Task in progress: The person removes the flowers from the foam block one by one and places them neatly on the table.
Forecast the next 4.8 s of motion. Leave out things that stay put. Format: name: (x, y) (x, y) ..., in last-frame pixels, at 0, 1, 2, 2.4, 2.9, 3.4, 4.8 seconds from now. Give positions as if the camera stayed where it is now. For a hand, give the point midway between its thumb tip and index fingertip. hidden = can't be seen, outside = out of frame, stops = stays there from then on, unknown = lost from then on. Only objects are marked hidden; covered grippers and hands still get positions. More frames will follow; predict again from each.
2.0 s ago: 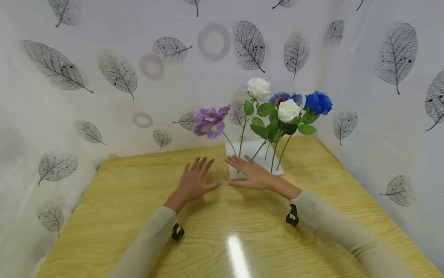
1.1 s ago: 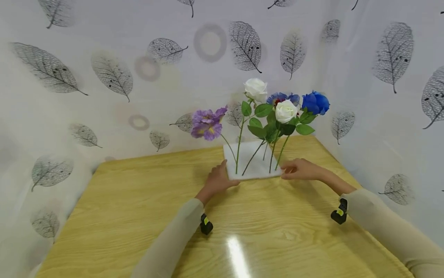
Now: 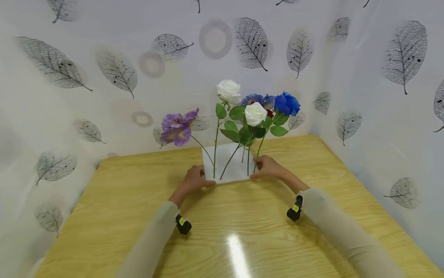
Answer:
white foam block with flowers: (228, 162) (185, 166) stops
blue rose: (274, 122) (214, 129) (209, 130) (206, 131) (208, 132) (203, 138) (210, 133)
white rose with dark stem: (251, 134) (186, 145) (171, 142) (164, 142) stops
left hand: (208, 181) (163, 177) stops
right hand: (250, 168) (207, 173) (205, 158) (201, 160) (202, 160) (201, 161) (204, 158)

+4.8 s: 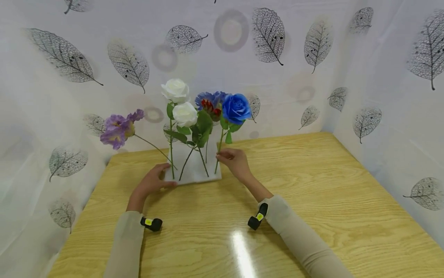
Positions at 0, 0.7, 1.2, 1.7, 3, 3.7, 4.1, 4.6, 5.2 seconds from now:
blue rose: (225, 130) (231, 128) (232, 130) (225, 132) (234, 124) (223, 128) (219, 128) (232, 124) (234, 122)

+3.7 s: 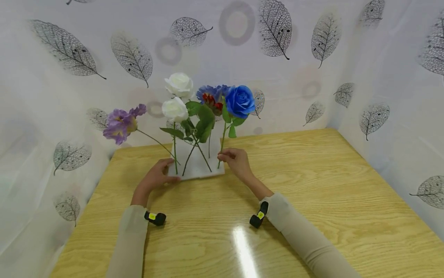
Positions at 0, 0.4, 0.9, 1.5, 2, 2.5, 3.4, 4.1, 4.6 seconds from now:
blue rose: (228, 124) (223, 123) (236, 120) (238, 118) (235, 118) (237, 113) (247, 108) (262, 111) (251, 124)
right hand: (218, 155) (217, 155) (218, 154) (220, 152) (221, 152) (222, 151) (230, 144) (244, 145) (248, 159)

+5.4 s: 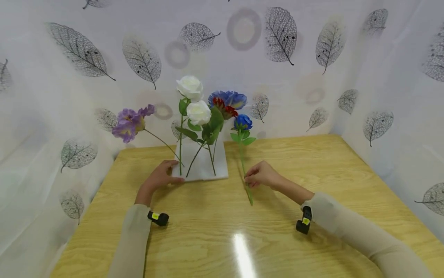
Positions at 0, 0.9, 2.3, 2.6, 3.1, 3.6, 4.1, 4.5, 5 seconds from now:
blue rose: (241, 150) (238, 161) (234, 165) stops
right hand: (245, 180) (242, 186) (240, 188) (240, 187) (229, 170) (217, 160) (212, 161) (212, 163) (211, 165)

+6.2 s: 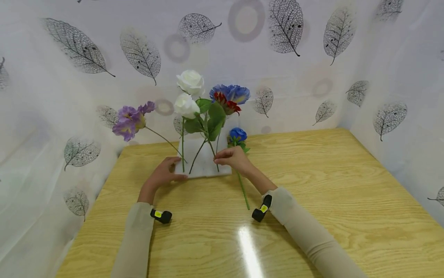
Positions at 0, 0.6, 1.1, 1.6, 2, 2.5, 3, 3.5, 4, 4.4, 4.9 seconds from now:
white rose with dark stem: (204, 130) (216, 131) (220, 124) (215, 128) (208, 130) (207, 132) (212, 130) (219, 125) (220, 122) (217, 119) (213, 127)

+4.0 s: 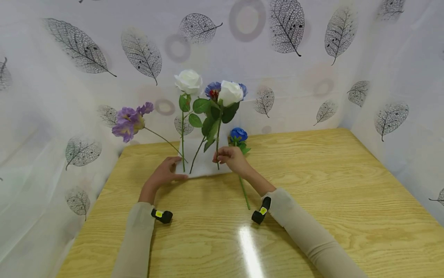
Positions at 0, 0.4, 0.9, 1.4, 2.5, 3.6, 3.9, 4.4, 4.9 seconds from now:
white rose with dark stem: (221, 122) (218, 119) (214, 127) (203, 128) (226, 106) (268, 122) (266, 132) (263, 145) (262, 153)
right hand: (215, 158) (215, 157) (215, 156) (215, 156) (226, 148) (266, 159) (269, 166) (269, 176) (270, 180)

